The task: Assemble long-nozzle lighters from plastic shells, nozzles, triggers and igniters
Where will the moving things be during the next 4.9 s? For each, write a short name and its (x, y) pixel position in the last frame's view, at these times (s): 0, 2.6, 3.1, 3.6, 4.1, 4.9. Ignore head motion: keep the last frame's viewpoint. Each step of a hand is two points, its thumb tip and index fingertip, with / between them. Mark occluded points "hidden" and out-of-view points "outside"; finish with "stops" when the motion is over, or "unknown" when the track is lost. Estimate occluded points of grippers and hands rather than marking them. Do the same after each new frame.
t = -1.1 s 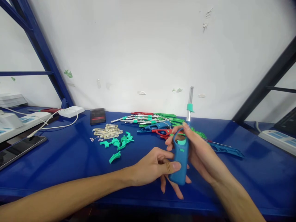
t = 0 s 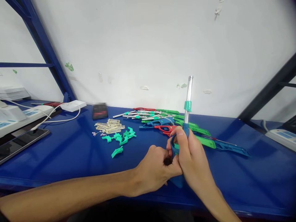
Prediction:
blue long-nozzle lighter: (184, 133) hidden hidden (188, 156) (188, 157) (190, 158)

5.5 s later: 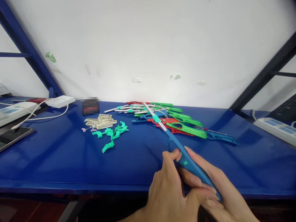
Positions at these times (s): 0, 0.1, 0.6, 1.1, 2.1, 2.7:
left hand: (214, 192)/(179, 157) (214, 193)/(179, 156) (189, 168)/(184, 153) (194, 169)/(186, 156) (191, 171)/(182, 156) (190, 169)/(185, 158)
right hand: (195, 187)/(181, 162) (197, 189)/(185, 156) (185, 154)/(171, 146) (187, 154)/(173, 147) (185, 159)/(172, 151) (185, 152)/(172, 150)

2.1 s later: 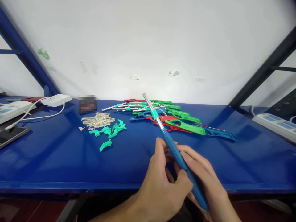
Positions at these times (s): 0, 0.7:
right hand: (183, 156)/(171, 149) (183, 150)/(170, 148)

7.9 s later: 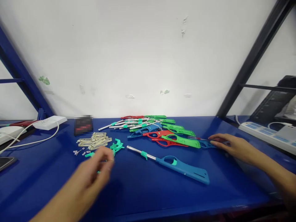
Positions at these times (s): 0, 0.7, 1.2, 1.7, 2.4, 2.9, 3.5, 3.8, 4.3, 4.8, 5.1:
small screwdriver with clear purple and red handle: (200, 139) (206, 139) (251, 127) (233, 150) (229, 157) (231, 158) (230, 163) (226, 167) (224, 168) (232, 161) (232, 160)
tiny metal screw: hidden (202, 174) (205, 167) (206, 166) (208, 167) (209, 167) (211, 171) hidden hidden hidden hidden
left hand: (113, 162)/(108, 167) (197, 177)/(201, 178) (203, 168)/(207, 172) (204, 168)/(206, 171) (207, 172)/(208, 175) (207, 171)/(209, 175) (205, 170)/(210, 173) (203, 172)/(209, 165) (202, 171)/(210, 166) (202, 172)/(209, 164) (201, 171)/(209, 164)
right hand: (210, 141)/(209, 139) (218, 138)/(218, 139) (232, 139)/(231, 144) (212, 158)/(213, 163) (215, 165)/(212, 168) (217, 166)/(212, 166) (220, 171)/(217, 171) (218, 172)/(216, 174) (219, 175)/(215, 175) (216, 168)/(214, 171) (216, 168)/(215, 171)

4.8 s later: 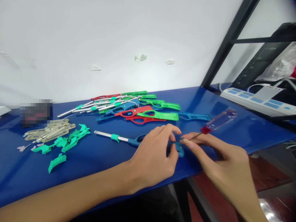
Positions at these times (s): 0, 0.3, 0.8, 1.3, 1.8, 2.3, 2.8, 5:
small screwdriver with clear purple and red handle: (204, 131) (204, 131) (198, 133) (191, 130) (194, 128) (193, 130) (192, 127) (210, 120)
left hand: (173, 146)/(182, 138) (173, 146)/(181, 137) (173, 144)/(183, 137) (193, 137)/(188, 141) (190, 136)/(196, 140) (188, 138)/(194, 142) (188, 140)/(192, 143) (167, 139)/(181, 133)
right hand: (187, 141)/(186, 144) (188, 141)/(186, 144) (183, 142)/(185, 147) (181, 142)/(184, 146) (207, 110)/(200, 114) (193, 114)/(201, 111) (200, 112)/(189, 104) (215, 121)/(219, 114)

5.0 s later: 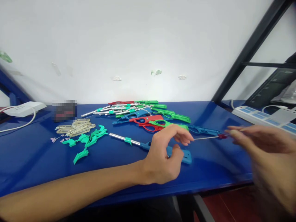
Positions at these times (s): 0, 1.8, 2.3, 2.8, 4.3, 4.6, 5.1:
blue long-nozzle lighter: (147, 146) (156, 153) (167, 150) (227, 124) (232, 119) stops
small screwdriver with clear purple and red handle: (222, 136) (189, 140) stops
left hand: (180, 148)/(194, 144) (138, 153)/(151, 148) (132, 171)/(151, 160) (107, 169)/(122, 162) (114, 168)/(121, 157) stops
right hand: (227, 138)/(231, 132) (170, 174)/(164, 157) (181, 161)/(175, 147) (235, 132)/(232, 122) (219, 141)/(211, 162) (193, 130)/(194, 121) (243, 94)/(236, 108)

